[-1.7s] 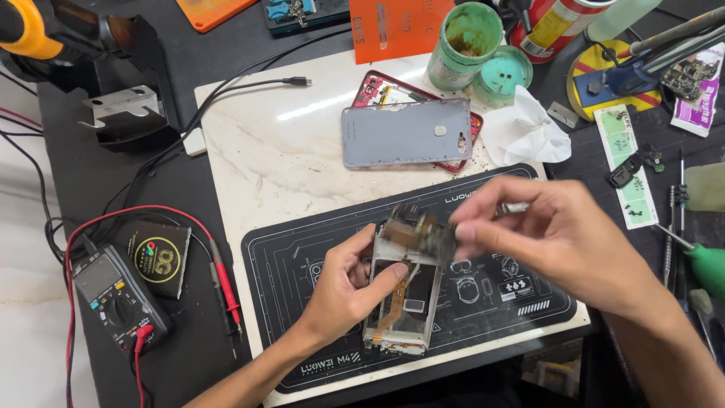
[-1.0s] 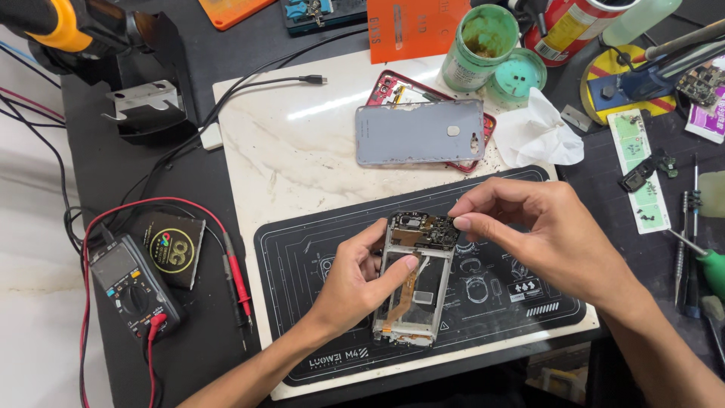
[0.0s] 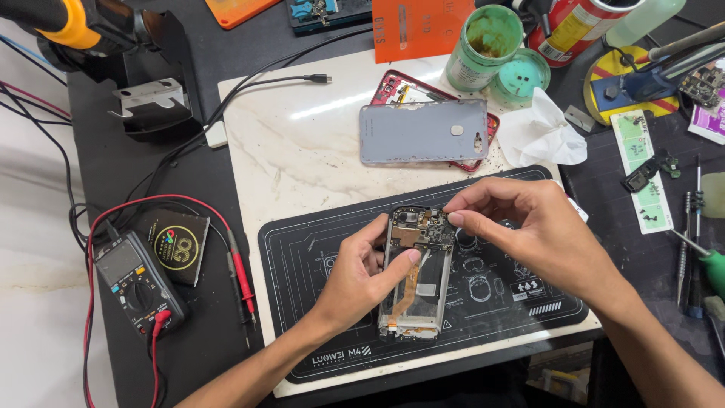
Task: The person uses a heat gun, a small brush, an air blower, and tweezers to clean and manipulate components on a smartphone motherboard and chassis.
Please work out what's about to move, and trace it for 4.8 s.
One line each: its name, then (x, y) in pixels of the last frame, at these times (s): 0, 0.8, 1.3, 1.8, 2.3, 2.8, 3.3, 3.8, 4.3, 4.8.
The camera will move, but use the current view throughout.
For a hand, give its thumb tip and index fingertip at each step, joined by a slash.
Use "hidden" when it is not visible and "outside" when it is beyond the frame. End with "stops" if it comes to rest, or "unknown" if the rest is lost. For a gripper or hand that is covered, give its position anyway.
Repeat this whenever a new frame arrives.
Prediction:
phone motherboard: (423, 231) (492, 171) (430, 221) (393, 227) (385, 231) stops
phone chassis with orange flex cable: (416, 278) (384, 179) (385, 128) (400, 123) stops
black and orange heat gun: (45, 16) (45, 16) (45, 16) (45, 16) (45, 16) (132, 59) (234, 111) (311, 141) (314, 143) (317, 134)
left hand: (415, 255)/(421, 232) (378, 157)/(383, 137) (385, 102)/(382, 95) (356, 115)/(359, 92) (23, 1)/(8, 33) unknown
right hand: (457, 221)/(450, 211) (527, 166)/(520, 167) (454, 214)/(454, 214) (418, 221)/(416, 211) (412, 224)/(407, 210) (432, 216)/(423, 207) (469, 224)/(454, 213) (473, 226)/(461, 215) (462, 235)/(485, 239) (499, 214)/(487, 223)

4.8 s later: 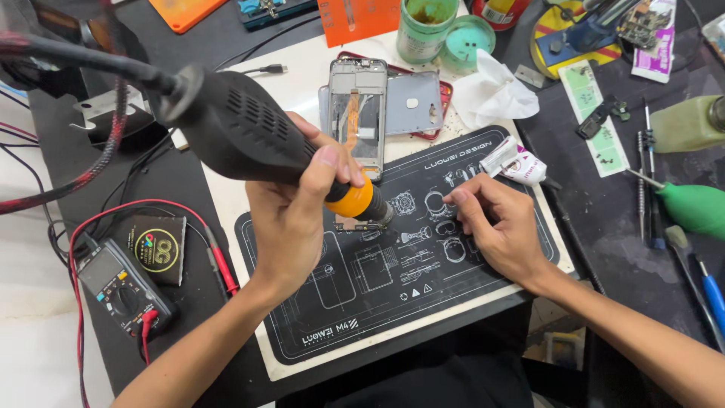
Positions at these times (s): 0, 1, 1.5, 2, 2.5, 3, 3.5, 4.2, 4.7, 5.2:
black and orange heat gun: (263, 136) (244, 131) (243, 130) (252, 134) (248, 130) (249, 130) (248, 130) (256, 127) (253, 128) (261, 128)

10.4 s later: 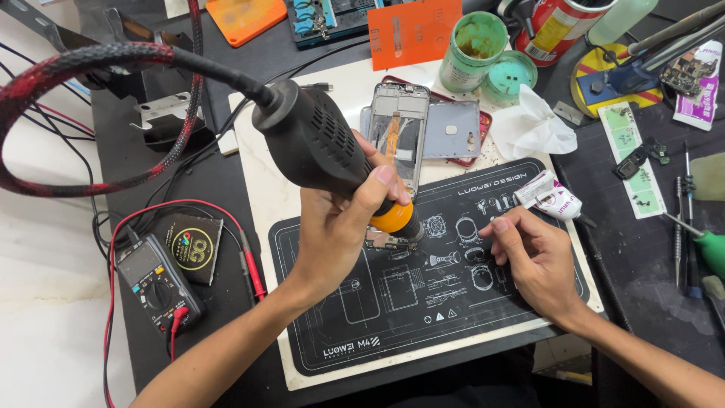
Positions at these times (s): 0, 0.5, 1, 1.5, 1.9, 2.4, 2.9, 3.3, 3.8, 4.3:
black and orange heat gun: (322, 145) (319, 145) (326, 150) (321, 152) (319, 153) (317, 150) (322, 152) (322, 153) (324, 155) (359, 149)
left hand: (384, 173)/(375, 157) (383, 172)/(377, 158) (387, 176)/(381, 160) (383, 176)/(377, 161) (383, 176)/(376, 163) (381, 175)/(375, 159) (385, 177)/(379, 165) (384, 180)/(378, 164) (386, 175)/(379, 162) (416, 174)/(407, 165)
right hand: (499, 224)/(485, 238) (499, 225)/(485, 239) (497, 226)/(484, 240) (497, 226)/(483, 240) (497, 226)/(484, 240) (498, 227)/(484, 241) (498, 226)/(484, 240) (497, 227)/(483, 239) (489, 220)/(478, 232) (515, 226)/(512, 218)

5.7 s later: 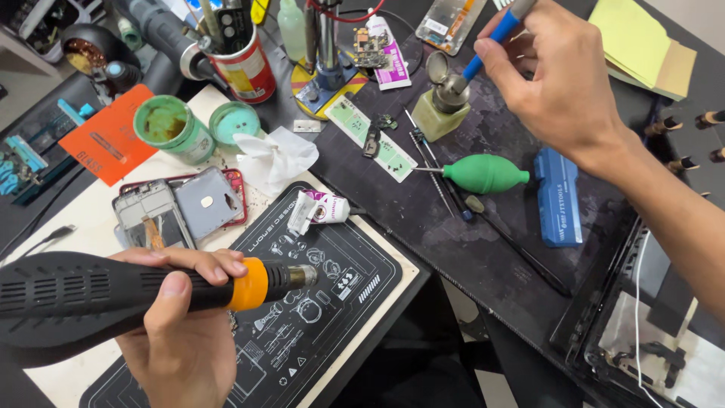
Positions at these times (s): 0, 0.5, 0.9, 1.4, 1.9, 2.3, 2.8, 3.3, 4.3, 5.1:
black and orange heat gun: (102, 300) (76, 315) outside outside (13, 351) (10, 350) (3, 349) (6, 347) (12, 343) (22, 340)
small blue-handled brush: (495, 36) (482, 42) (475, 38) (330, 231) (304, 247) (306, 248) stops
left hand: (178, 285)/(167, 269) (156, 297)/(143, 280) (117, 323)/(93, 309) (86, 336)/(68, 323) (109, 333)/(84, 311) (107, 337)/(82, 314) (100, 334)/(78, 311) (99, 334)/(84, 310) (101, 332)/(86, 304) (111, 328)/(96, 303)
right hand: (482, 45)/(494, 33) (482, 41)/(490, 32) (477, 48)/(484, 39) (353, 212)/(341, 212) (320, 245)/(316, 230) stops

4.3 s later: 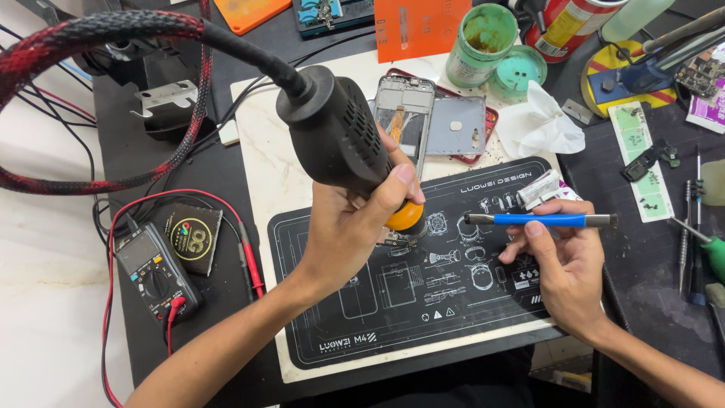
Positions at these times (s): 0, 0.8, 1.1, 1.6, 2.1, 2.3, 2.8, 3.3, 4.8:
black and orange heat gun: (342, 138) (348, 142) (306, 124) outside outside outside outside (60, 8) hidden
small blue-handled brush: (539, 220) (540, 219) (541, 219) (543, 211) (522, 213) (516, 217) (512, 213) (505, 214) (471, 256)
left hand: (403, 175)/(396, 145) (409, 177)/(403, 149) (374, 151)/(364, 127) outside outside outside outside outside (389, 257)/(382, 222)
right hand: (534, 227)/(539, 211) (534, 226)/(540, 210) (535, 226)/(541, 211) (537, 216)/(545, 211) (520, 215)/(528, 206) (513, 214)/(522, 205) (506, 215)/(514, 205) (497, 217)/(503, 209) (442, 255)/(444, 243)

